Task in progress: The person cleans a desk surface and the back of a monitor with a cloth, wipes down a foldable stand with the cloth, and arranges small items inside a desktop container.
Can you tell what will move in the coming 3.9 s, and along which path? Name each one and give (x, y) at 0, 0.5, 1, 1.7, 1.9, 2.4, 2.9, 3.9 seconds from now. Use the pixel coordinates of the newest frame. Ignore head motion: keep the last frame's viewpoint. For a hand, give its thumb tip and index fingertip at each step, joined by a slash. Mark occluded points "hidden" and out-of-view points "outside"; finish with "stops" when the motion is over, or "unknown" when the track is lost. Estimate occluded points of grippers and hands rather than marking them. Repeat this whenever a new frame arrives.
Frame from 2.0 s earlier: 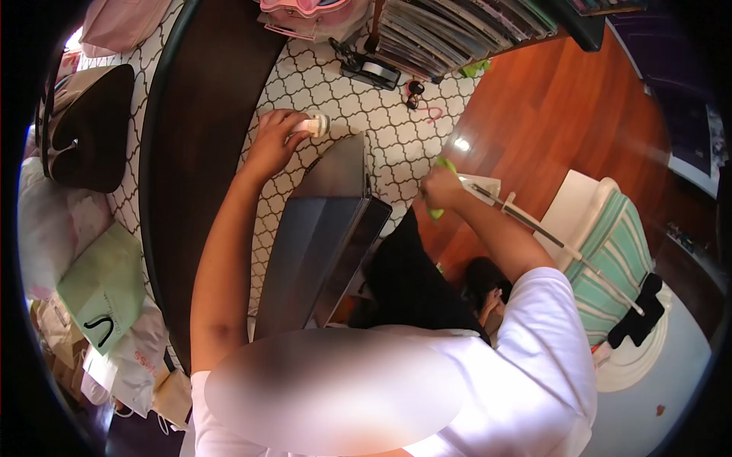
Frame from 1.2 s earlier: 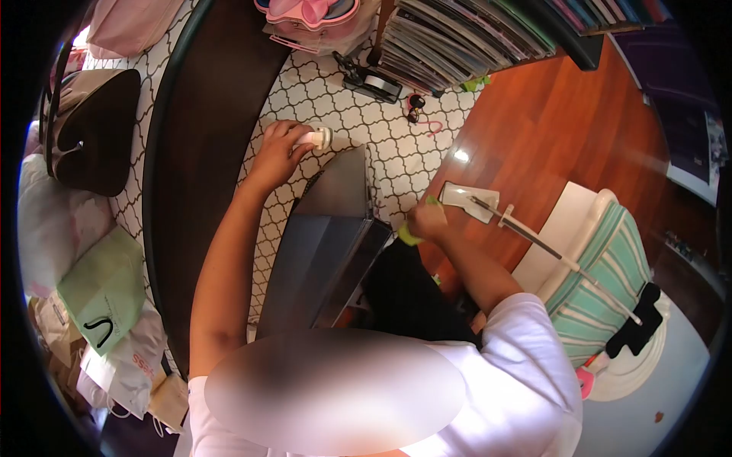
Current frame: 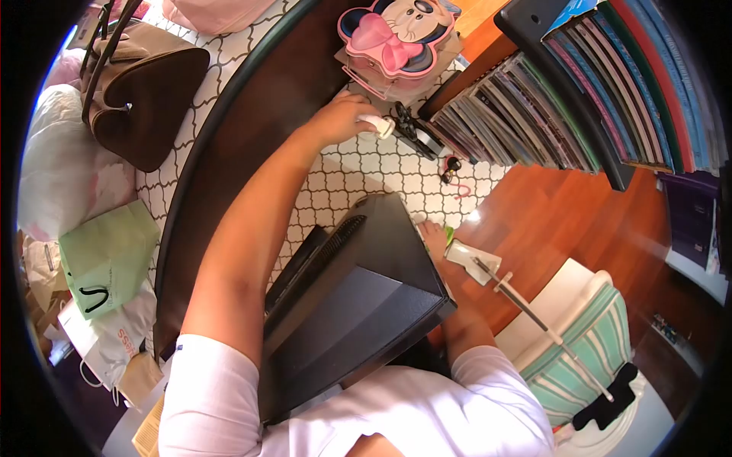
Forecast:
green cleaning cloth: (448, 235) (449, 235) (448, 235) (447, 234) (448, 235) (400, 185) (290, 173) (319, 196)
white foldable stand: (377, 125) (376, 119) (379, 117) (371, 115) (370, 119) (360, 124) (352, 126) (352, 126)
left hand: (369, 131)/(378, 117) (367, 124)/(374, 110) (377, 123)/(375, 105) (357, 117)/(365, 101) (353, 119)/(364, 104) (326, 136)/(336, 102) (195, 207)/(184, 183) (180, 198)/(173, 172)
right hand: (418, 233)/(417, 229) (417, 233)/(417, 229) (417, 233)/(417, 229) (416, 233)/(416, 228) (417, 233)/(415, 229) (405, 187)/(396, 176) (305, 162)/(288, 163) (330, 180)/(322, 184)

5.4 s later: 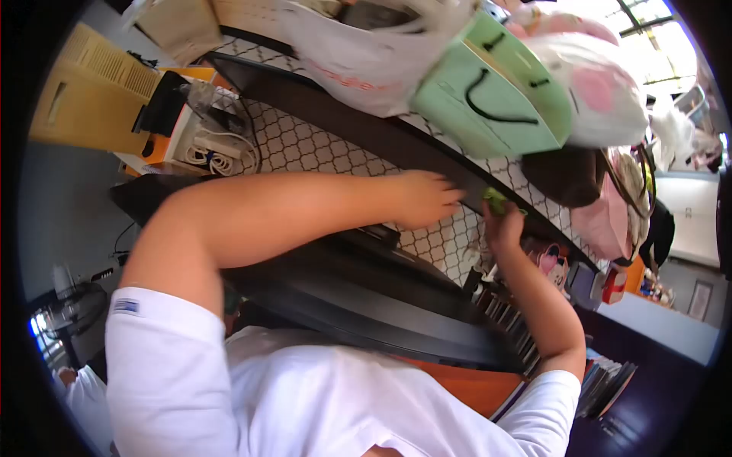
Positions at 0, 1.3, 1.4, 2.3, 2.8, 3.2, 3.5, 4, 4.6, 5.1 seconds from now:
green cleaning cloth: (495, 202) (287, 132) (306, 141) (390, 166) (366, 175) (357, 171) (400, 235) (360, 250) (374, 246) (375, 252)
left hand: (429, 225)/(457, 205) (211, 113)/(217, 88) (213, 114)/(219, 89) (221, 117)/(226, 98) (218, 121)/(224, 99) (226, 129)/(234, 108) (226, 121)/(229, 114) unknown
right hand: (505, 200)/(502, 193) (291, 120)/(300, 114) (307, 119)/(308, 120) (389, 166)/(376, 153) (371, 184)/(369, 179) (371, 178)/(358, 166) (397, 228)/(389, 228) (393, 258)/(370, 247) (409, 252)/(387, 237) (408, 258)/(385, 239)

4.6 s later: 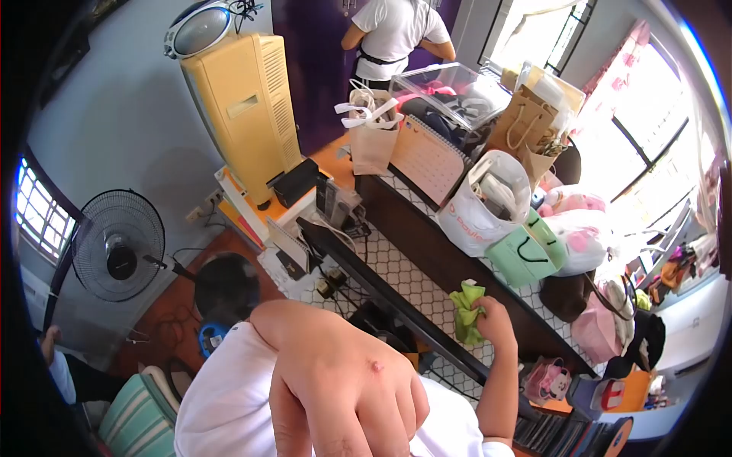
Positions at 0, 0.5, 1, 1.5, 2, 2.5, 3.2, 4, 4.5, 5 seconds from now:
green cleaning cloth: (467, 312) (465, 317) (462, 319) (463, 322) (467, 332) (479, 317) (406, 302) (389, 284) (392, 299) (410, 303)
left hand: outside outside outside outside (457, 399)/(482, 397) (434, 299)/(428, 284) (425, 293)/(425, 279) (419, 303)/(408, 297) stops
right hand: (484, 316)/(475, 307) (482, 321)/(472, 311) (480, 322)/(469, 312) (479, 323)/(469, 313) (479, 323)/(468, 313) (479, 319)/(480, 312) (412, 314)/(409, 311) (390, 284)/(388, 275) (395, 309)/(390, 307) (415, 313)/(410, 310)

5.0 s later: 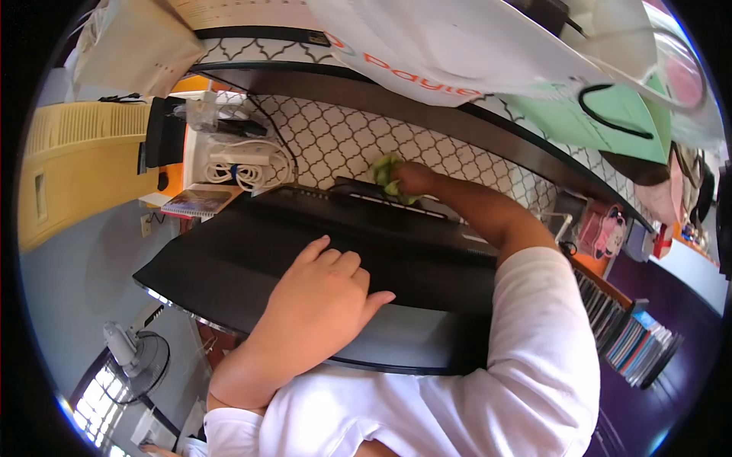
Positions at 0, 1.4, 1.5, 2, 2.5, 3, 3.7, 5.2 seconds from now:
green cleaning cloth: (389, 177) (520, 221) (514, 214) (489, 213) (523, 183) (525, 220) (509, 223) (491, 294)
left hand: (381, 299)/(353, 290) (474, 273)/(477, 227) (460, 270)/(464, 222) (545, 219)/(583, 209) (559, 181)/(591, 181) (557, 186)/(590, 184) (562, 186)/(587, 180) (569, 199)/(596, 197)
right hand: (402, 190)/(394, 186) (528, 239)/(523, 219) (518, 227)/(515, 208) (497, 231)/(487, 223) (521, 203)/(523, 185) (525, 231)/(526, 219) (505, 240)/(503, 227) (476, 300)/(476, 295)

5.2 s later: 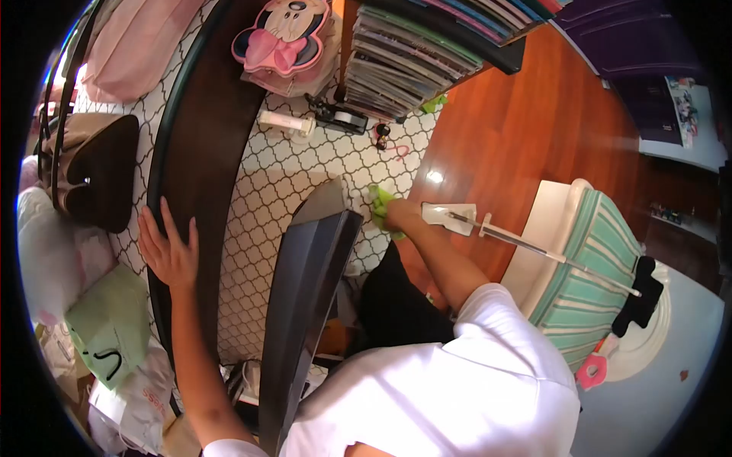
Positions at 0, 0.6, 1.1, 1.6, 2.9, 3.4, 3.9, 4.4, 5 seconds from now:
green cleaning cloth: (382, 207) (412, 257) (371, 223) (323, 234) (341, 290) stops
clear container with orange pack and small items: (335, 331) (335, 331) (335, 331) (335, 331) (338, 317) (339, 312) (339, 343) (356, 331) (345, 413)
left hand: (188, 217)/(164, 199) (191, 348)/(181, 325) outside unknown
right hand: (392, 220)/(392, 213) (407, 252)/(411, 240) (363, 231)/(344, 215) (348, 274)/(338, 260) (345, 327)/(341, 293) (355, 308)/(349, 299) (363, 336)/(354, 323) (387, 308)/(373, 312) (362, 419)/(339, 439)

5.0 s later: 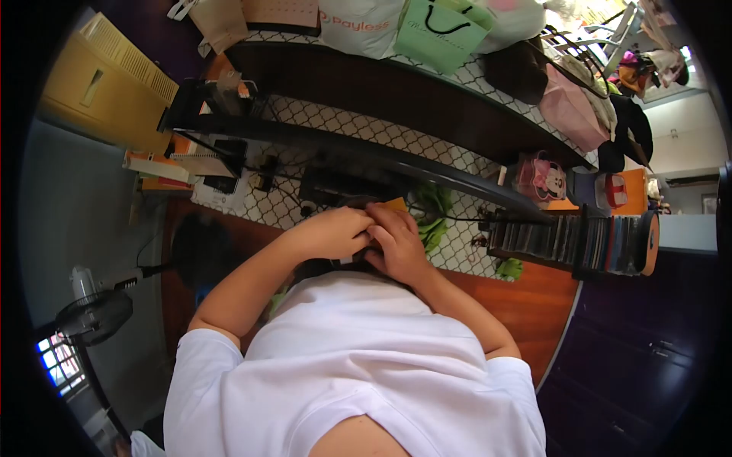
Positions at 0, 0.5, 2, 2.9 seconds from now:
clear container with orange pack and small items: (372, 232) (353, 238) (495, 140) (474, 148)
left hand: (367, 236)/(368, 234) (355, 223)/(352, 222) (303, 296)/(313, 298) (295, 314)/(297, 317)
right hand: (372, 250)/(368, 225) (363, 237)/(362, 204) (505, 135)/(505, 130) (490, 149)/(485, 147)

